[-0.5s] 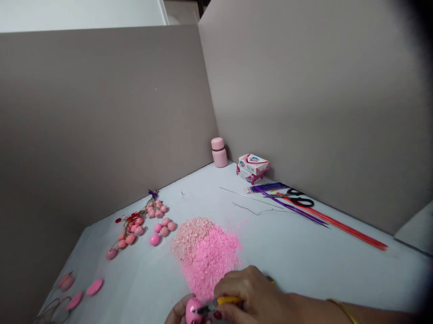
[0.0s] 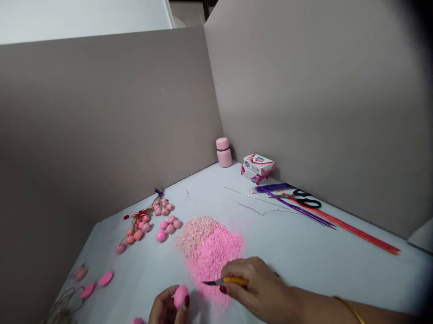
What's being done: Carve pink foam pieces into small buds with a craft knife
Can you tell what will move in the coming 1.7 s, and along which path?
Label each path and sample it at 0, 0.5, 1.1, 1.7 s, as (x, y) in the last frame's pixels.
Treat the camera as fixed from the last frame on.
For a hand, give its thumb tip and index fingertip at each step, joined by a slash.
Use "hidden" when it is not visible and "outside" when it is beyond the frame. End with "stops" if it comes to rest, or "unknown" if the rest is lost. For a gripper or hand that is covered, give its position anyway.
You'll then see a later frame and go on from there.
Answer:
yellow-handled craft knife: (225, 281) (227, 268) (231, 258) (230, 259)
right hand: (222, 287)/(227, 297) (223, 267)/(232, 282) (228, 257)/(231, 270) (227, 260)/(229, 271)

